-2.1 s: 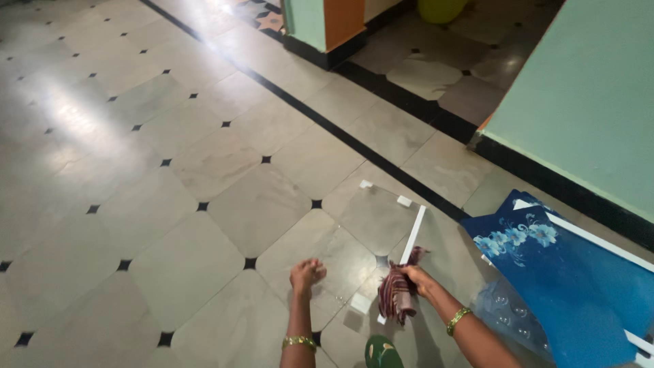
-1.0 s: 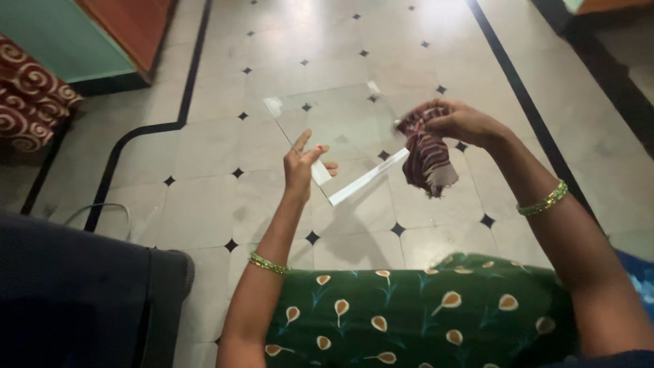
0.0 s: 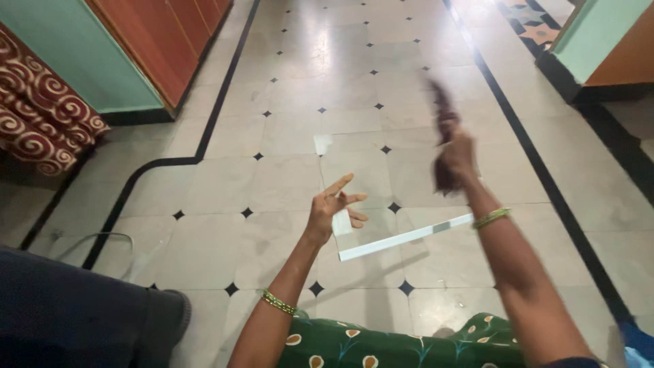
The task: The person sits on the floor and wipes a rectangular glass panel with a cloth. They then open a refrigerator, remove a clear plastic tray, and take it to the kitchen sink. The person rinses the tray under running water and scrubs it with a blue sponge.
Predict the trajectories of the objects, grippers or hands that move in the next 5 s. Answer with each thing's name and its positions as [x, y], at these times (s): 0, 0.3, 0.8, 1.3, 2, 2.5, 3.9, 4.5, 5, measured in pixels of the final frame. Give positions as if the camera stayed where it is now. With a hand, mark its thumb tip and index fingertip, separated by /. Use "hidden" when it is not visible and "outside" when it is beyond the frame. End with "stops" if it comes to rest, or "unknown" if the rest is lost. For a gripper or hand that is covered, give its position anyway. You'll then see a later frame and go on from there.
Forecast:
rectangular glass shelf with white trim: [396, 186] [408, 195] [394, 189] [385, 174] [363, 183] [354, 184] [356, 153] [343, 173] [342, 178]
maroon striped cloth: [446, 143] [360, 154] [449, 187] [403, 209] [418, 219] [378, 189] [412, 181] [486, 196] [478, 189]
left hand: [345, 195]/[349, 177] [355, 197]/[360, 180] [366, 199]/[363, 177] [390, 207]/[388, 198] [332, 197]/[327, 193] [327, 192]/[320, 187] [311, 179]/[308, 167] [312, 193]/[307, 180] [307, 192]/[305, 183]
right hand: [450, 135]/[440, 118] [388, 180]/[371, 166] [448, 153]/[444, 162] [391, 177]/[387, 182] [427, 208]/[411, 192] [387, 214]/[373, 194] [407, 182]/[421, 165] [494, 166]/[495, 163] [515, 139]/[504, 140]

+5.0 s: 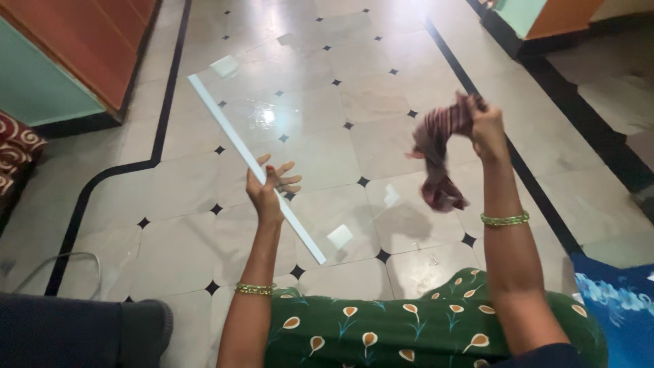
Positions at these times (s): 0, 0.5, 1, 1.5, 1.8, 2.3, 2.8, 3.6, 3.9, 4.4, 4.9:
rectangular glass shelf with white trim: [305, 148] [344, 165] [344, 155] [344, 167] [348, 165] [361, 170] [352, 168] [358, 167] [351, 163] [350, 161] [345, 157]
maroon striped cloth: [439, 148] [339, 154] [371, 110] [379, 86] [331, 136] [327, 129] [326, 139] [342, 70] [336, 119] [371, 111] [339, 137]
left hand: [270, 164]/[268, 157] [293, 161]/[293, 155] [298, 167]/[302, 156] [305, 169]/[308, 161] [306, 170]/[307, 161] [319, 177]/[322, 166] [316, 172]/[318, 167] [320, 172]/[321, 164] [312, 168]/[314, 158] [309, 168]/[311, 159] [309, 163]/[310, 155]
right hand: [469, 95]/[460, 98] [356, 146]/[352, 123] [357, 130]/[362, 112] [380, 73]/[383, 69] [318, 163]/[306, 144] [318, 148]/[307, 132] [313, 164]/[305, 143] [333, 96]/[335, 65] [333, 142]/[326, 124] [355, 133]/[368, 101] [335, 160]/[329, 136]

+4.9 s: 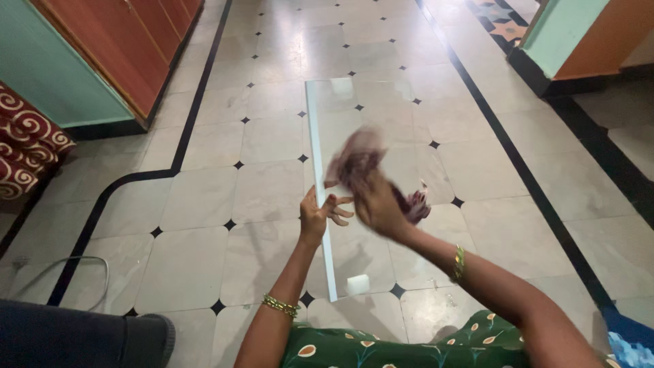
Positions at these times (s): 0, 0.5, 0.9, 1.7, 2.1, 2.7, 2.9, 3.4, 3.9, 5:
rectangular glass shelf with white trim: [370, 188] [412, 176] [411, 196] [362, 179] [353, 180] [374, 187] [375, 192] [391, 191] stops
maroon striped cloth: [366, 169] [453, 151] [407, 179] [438, 206] [442, 203] [474, 129] [428, 133] [412, 190] [446, 198] [384, 227]
left hand: [334, 192]/[333, 183] [358, 169]/[371, 157] [375, 197]/[374, 189] [323, 197]/[329, 185] [313, 203]/[319, 191] [326, 200]/[335, 190] [333, 199]/[339, 189] [344, 201]/[354, 190] [343, 198]/[349, 187] [339, 205]/[348, 192]
right hand: [359, 190]/[356, 166] [471, 111]/[467, 116] [387, 200]/[387, 180] [439, 231]/[430, 220] [451, 205]/[446, 191] [496, 98]/[497, 89] [442, 139]/[449, 131] [412, 198]/[408, 180] [443, 213]/[435, 190] [380, 256]/[368, 234]

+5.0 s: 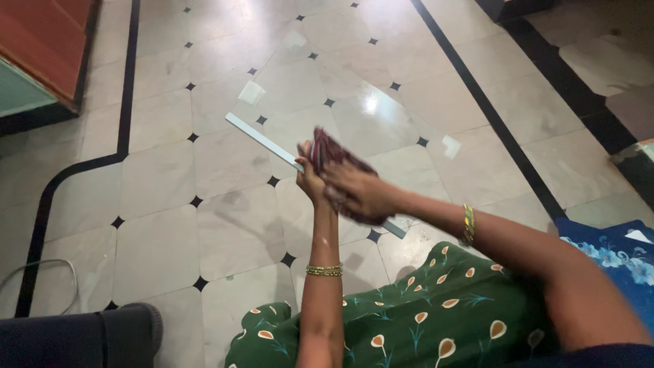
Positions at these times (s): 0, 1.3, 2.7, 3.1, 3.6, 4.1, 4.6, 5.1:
rectangular glass shelf with white trim: [345, 135] [307, 124] [306, 121] [299, 123] [303, 126] [303, 126] [304, 122] [346, 143]
maroon striped cloth: [342, 169] [409, 127] [367, 169] [414, 165] [389, 166] [400, 128] [412, 149] [374, 97]
left hand: [294, 155]/[304, 140] [263, 156]/[271, 141] [267, 150]/[274, 138] [258, 156]/[264, 143] [262, 155]/[270, 142] [262, 153]/[270, 141] [266, 150]/[271, 138] [322, 154]/[318, 139]
right hand: [343, 198]/[327, 179] [408, 162]/[400, 137] [386, 198]/[369, 180] [427, 146]/[424, 136] [397, 172]/[389, 168] [412, 111]/[407, 110] [422, 160]/[412, 148] [364, 120]/[363, 90]

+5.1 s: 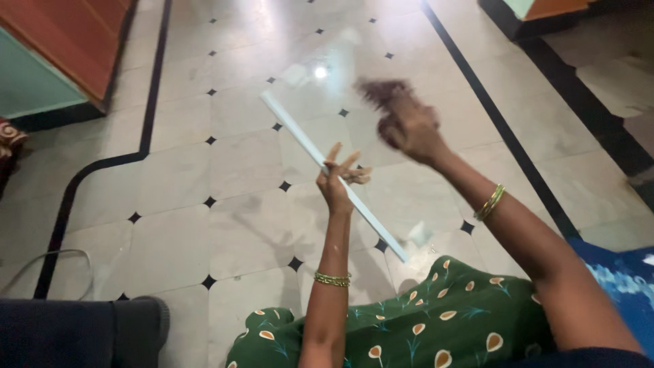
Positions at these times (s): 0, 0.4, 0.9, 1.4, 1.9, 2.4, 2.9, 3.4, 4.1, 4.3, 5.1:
rectangular glass shelf with white trim: [366, 151] [390, 155] [395, 155] [392, 160] [401, 169] [388, 162] [391, 164] [365, 153] [366, 151] [355, 152] [368, 148]
maroon striped cloth: [396, 107] [379, 117] [339, 95] [378, 122] [395, 53] [395, 105] [399, 87] [386, 188] [372, 138] [365, 216] [411, 148]
left hand: [342, 161]/[338, 147] [347, 159]/[354, 147] [358, 173]/[365, 158] [354, 163]/[359, 150] [360, 167]/[368, 155] [350, 171]/[355, 152] [350, 168]/[357, 155] [311, 166]/[327, 151] [324, 159]/[336, 147] [303, 163]/[318, 149] [329, 161]/[332, 147]
right hand: [386, 129]/[386, 100] [376, 144]/[373, 118] [338, 122]/[332, 93] [376, 144]/[370, 123] [398, 27]/[399, 41] [389, 125]/[397, 92] [392, 92]/[393, 65] [393, 168]/[381, 152] [359, 160]/[357, 127] [371, 248]/[349, 220] [410, 124]/[419, 114]

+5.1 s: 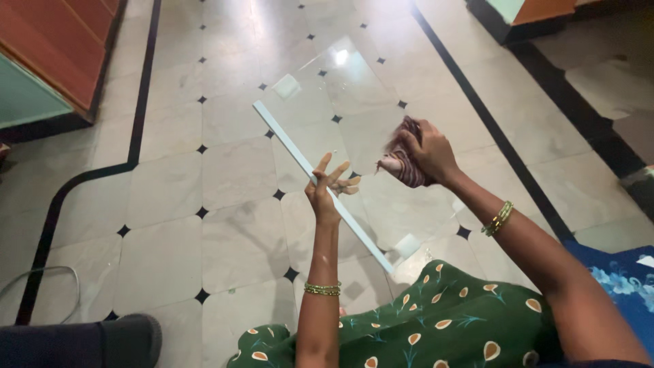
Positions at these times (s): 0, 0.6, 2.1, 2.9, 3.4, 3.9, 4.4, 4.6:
rectangular glass shelf with white trim: [363, 155] [340, 72] [300, 197] [290, 208] [283, 206] stops
maroon striped cloth: [405, 155] [396, 125] [343, 249] [288, 195] [287, 211] [295, 213] [315, 212] [264, 194]
left hand: [324, 168]/[328, 155] [292, 89]/[297, 103] [268, 164]/[276, 167] [243, 178]/[239, 174] [235, 183]/[233, 175] [244, 172]/[245, 167] [242, 173]/[241, 168] [242, 179]/[240, 172]
right hand: [403, 133]/[412, 122] [414, 90]/[424, 101] [336, 233]/[338, 229] [291, 163]/[282, 171] [277, 207]/[271, 183] [297, 198]/[287, 198] [304, 210]/[300, 194] [258, 195]/[255, 172]

